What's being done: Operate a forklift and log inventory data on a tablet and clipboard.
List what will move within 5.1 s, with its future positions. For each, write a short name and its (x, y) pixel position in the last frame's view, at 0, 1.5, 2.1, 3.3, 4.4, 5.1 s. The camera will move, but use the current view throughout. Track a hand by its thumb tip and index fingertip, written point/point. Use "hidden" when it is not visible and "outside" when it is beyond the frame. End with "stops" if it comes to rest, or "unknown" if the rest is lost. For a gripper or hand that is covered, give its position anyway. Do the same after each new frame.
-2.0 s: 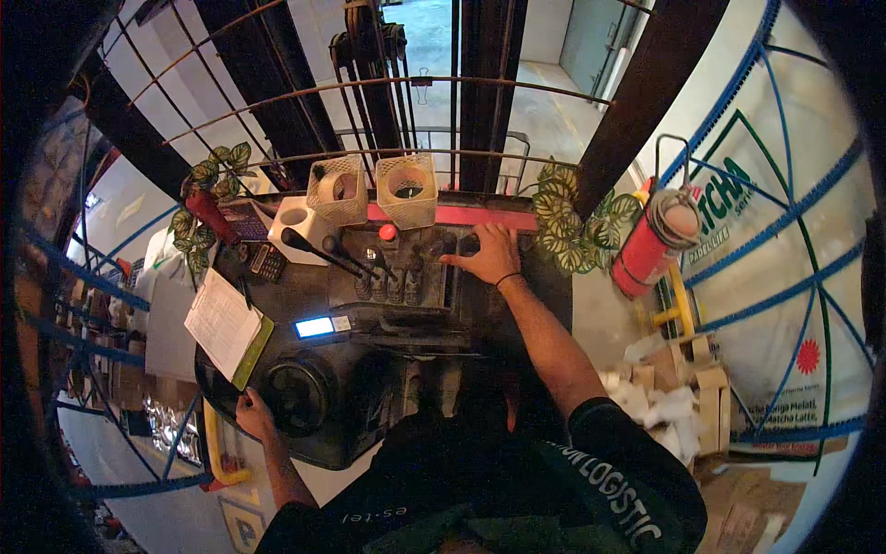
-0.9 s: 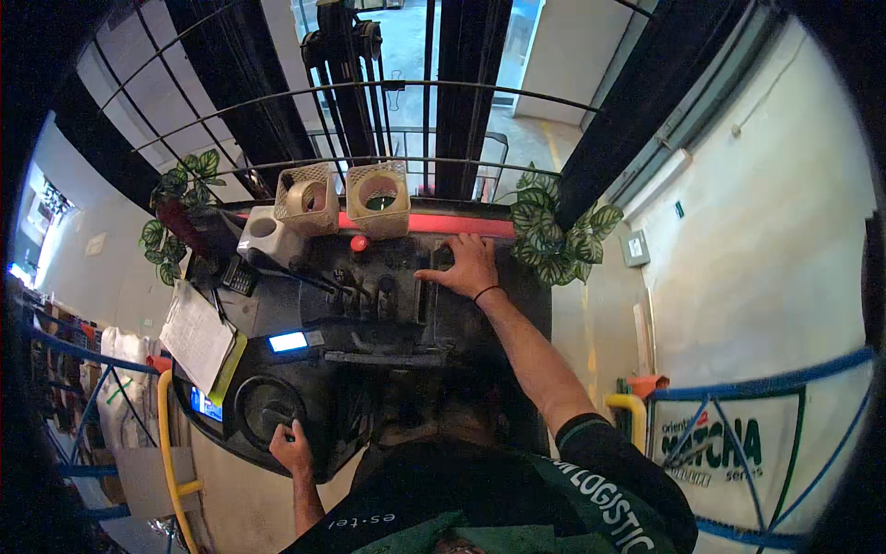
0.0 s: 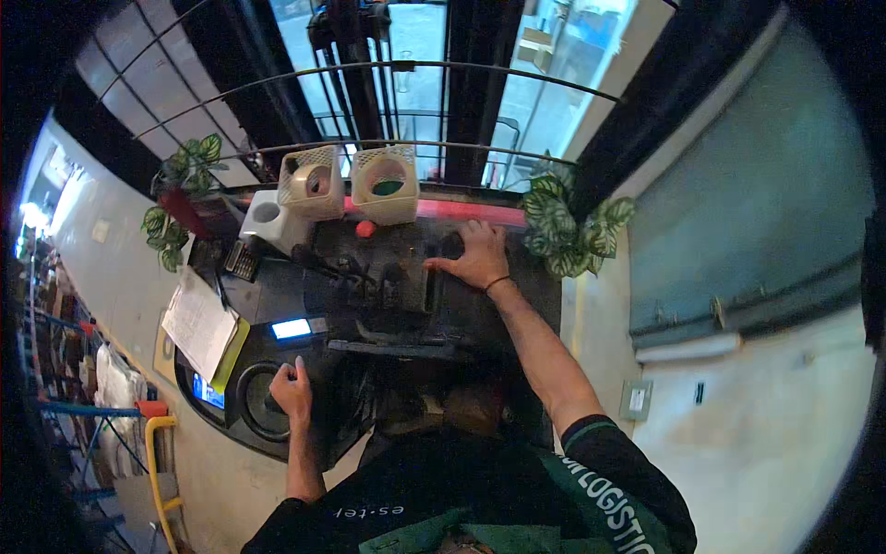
black steering wheel: (273, 402) (274, 403) (285, 399) (289, 394) (289, 392) (290, 387)
left hand: (298, 357)/(294, 378) (299, 357)/(302, 372) (316, 362)/(313, 375) (275, 410)/(289, 420) (306, 400)/(312, 412) (247, 394)/(258, 401)

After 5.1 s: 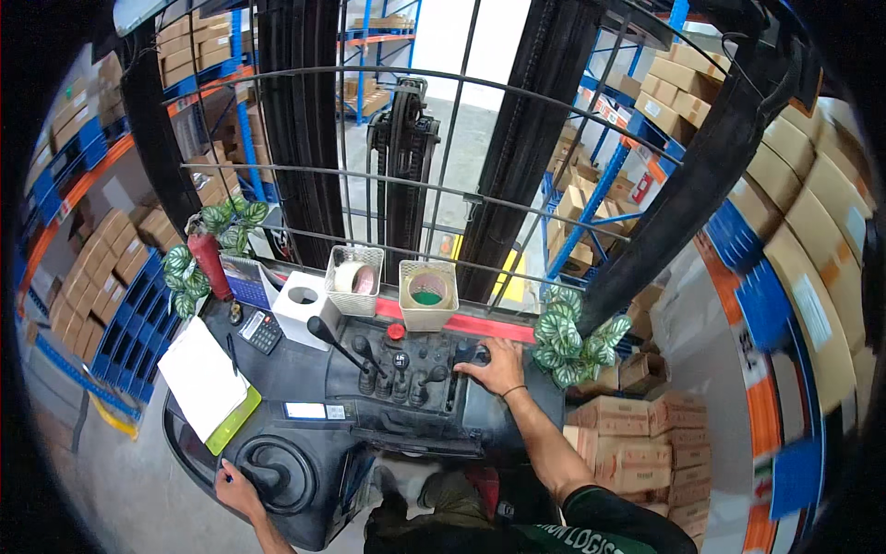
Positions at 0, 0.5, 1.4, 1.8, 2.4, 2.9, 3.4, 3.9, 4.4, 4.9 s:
blue-knobbed drive lever: (464, 353) (464, 352) (460, 355) (463, 357) (461, 355) (456, 361) (451, 380) (449, 414) (456, 380) (463, 376)
left hand: (224, 461)/(233, 475) (223, 440)/(228, 453) (253, 414)/(252, 423) (312, 488)/(310, 498) (283, 417)/(283, 429) (229, 475)/(232, 487) (291, 439)/(288, 452) (261, 413)/(260, 426) (230, 440)/(231, 451) (327, 484)/(321, 494)
right hand: (457, 368)/(482, 347) (457, 369)/(483, 342) (454, 373)/(479, 350) (458, 374)/(481, 346) (456, 373)/(481, 345) (452, 380)/(479, 348) (457, 385)/(467, 353) (446, 407)/(468, 350) (452, 391)/(466, 359) (462, 392)/(476, 354)

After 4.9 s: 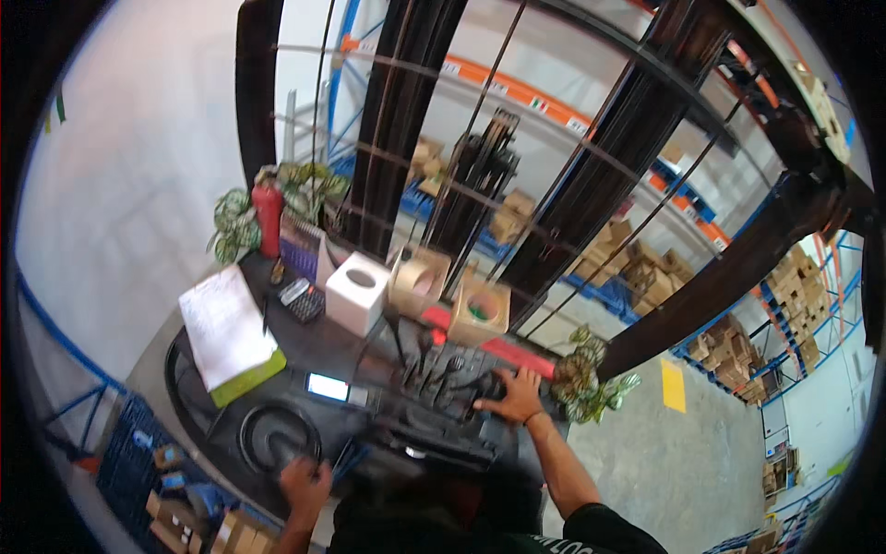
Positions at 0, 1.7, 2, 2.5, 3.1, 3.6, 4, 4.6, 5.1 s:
black steering wheel: (280, 440) (259, 429) stops
long black lift lever: hidden (366, 349) (374, 342) (376, 339) (377, 338) (384, 336) (386, 335) (383, 338) (379, 334)
left hand: (324, 465)/(315, 474) (342, 331)/(365, 343) (363, 320)/(378, 331) (373, 323)/(381, 332) (371, 326)/(376, 336) (370, 328)/(376, 338) (369, 327)/(375, 338) (366, 333)/(373, 341) (372, 335)/(378, 337)
right hand: (479, 403)/(497, 371) (471, 430)/(475, 423) (465, 439)/(468, 432) (445, 406)/(435, 380) (436, 408)/(423, 394) (434, 450)/(451, 395) (450, 427)/(442, 403) (414, 424)/(442, 409) (407, 430)/(449, 410)

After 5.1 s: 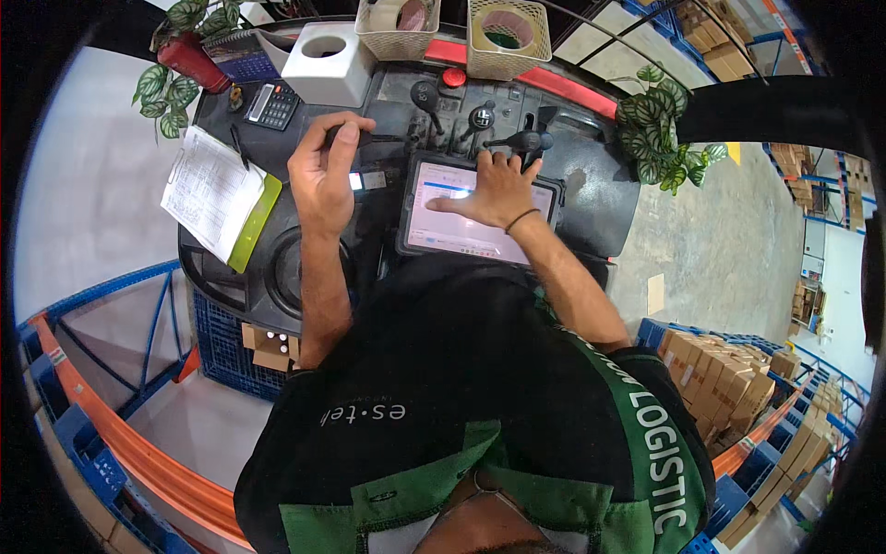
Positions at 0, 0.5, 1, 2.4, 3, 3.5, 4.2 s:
right hand: (444, 202)/(490, 162) (459, 201)/(487, 160) (464, 205)/(487, 162) (461, 187)/(481, 160) (457, 190)/(482, 161) (544, 226)/(558, 175) (542, 237)/(566, 189)

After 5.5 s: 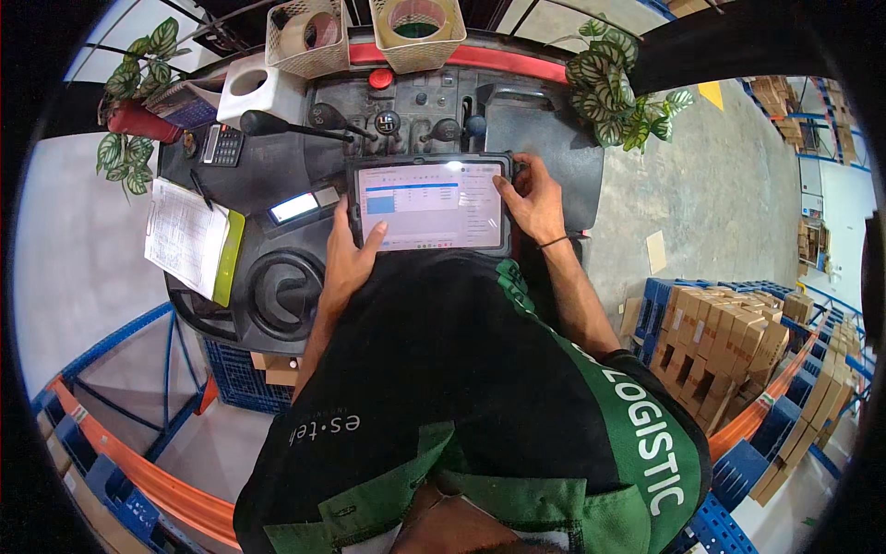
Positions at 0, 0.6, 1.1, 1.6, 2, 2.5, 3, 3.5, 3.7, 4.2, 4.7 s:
left hand: (380, 223)/(351, 194) (386, 235)/(352, 196) (381, 236)/(350, 195) (377, 234)/(354, 197) (377, 234)/(353, 196) (381, 229)/(358, 197) (380, 234)/(356, 198) (390, 229)/(356, 197) (392, 229)/(357, 196) (381, 235)/(354, 197) (380, 222)/(348, 175)
right hand: (499, 178)/(517, 161) (500, 173)/(517, 160) (503, 179)/(519, 161) (489, 224)/(519, 186) (482, 220)/(518, 183) (489, 218)/(519, 184) (487, 218)/(519, 184) (482, 218)/(521, 183) (479, 219)/(521, 181) (467, 222)/(511, 175) (427, 234)/(442, 184)

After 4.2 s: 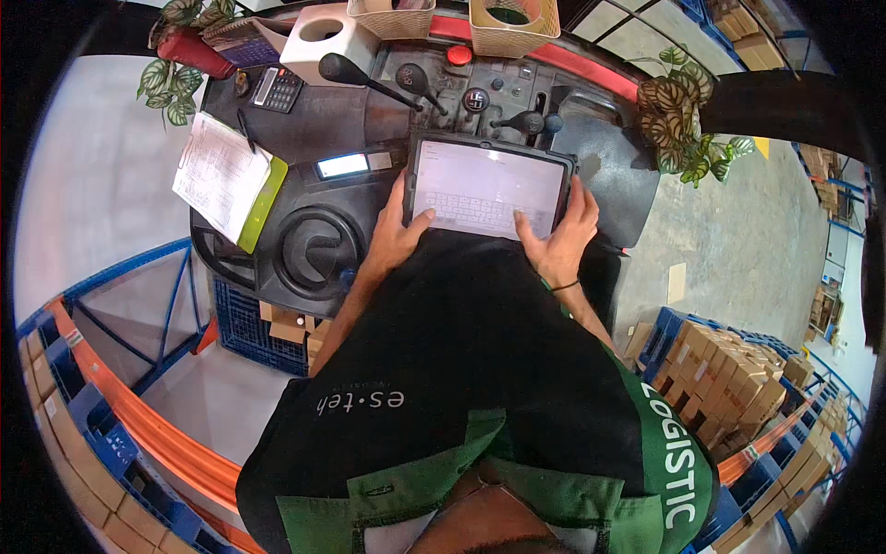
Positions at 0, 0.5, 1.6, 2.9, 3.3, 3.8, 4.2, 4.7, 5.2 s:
left hand: (429, 210)/(407, 167) (432, 197)/(409, 144) (444, 218)/(416, 150) (449, 238)/(431, 165) (450, 234)/(423, 163) (427, 244)/(394, 172) (427, 244)/(401, 173) (422, 240)/(412, 206) (424, 232)/(414, 200)
right hand: (518, 216)/(569, 179) (477, 219)/(501, 173) (485, 234)/(498, 207) (491, 222)/(509, 198) (490, 222)/(504, 196) (499, 221)/(515, 195) (482, 226)/(493, 196) (481, 236)/(487, 199) (518, 189)/(584, 157)

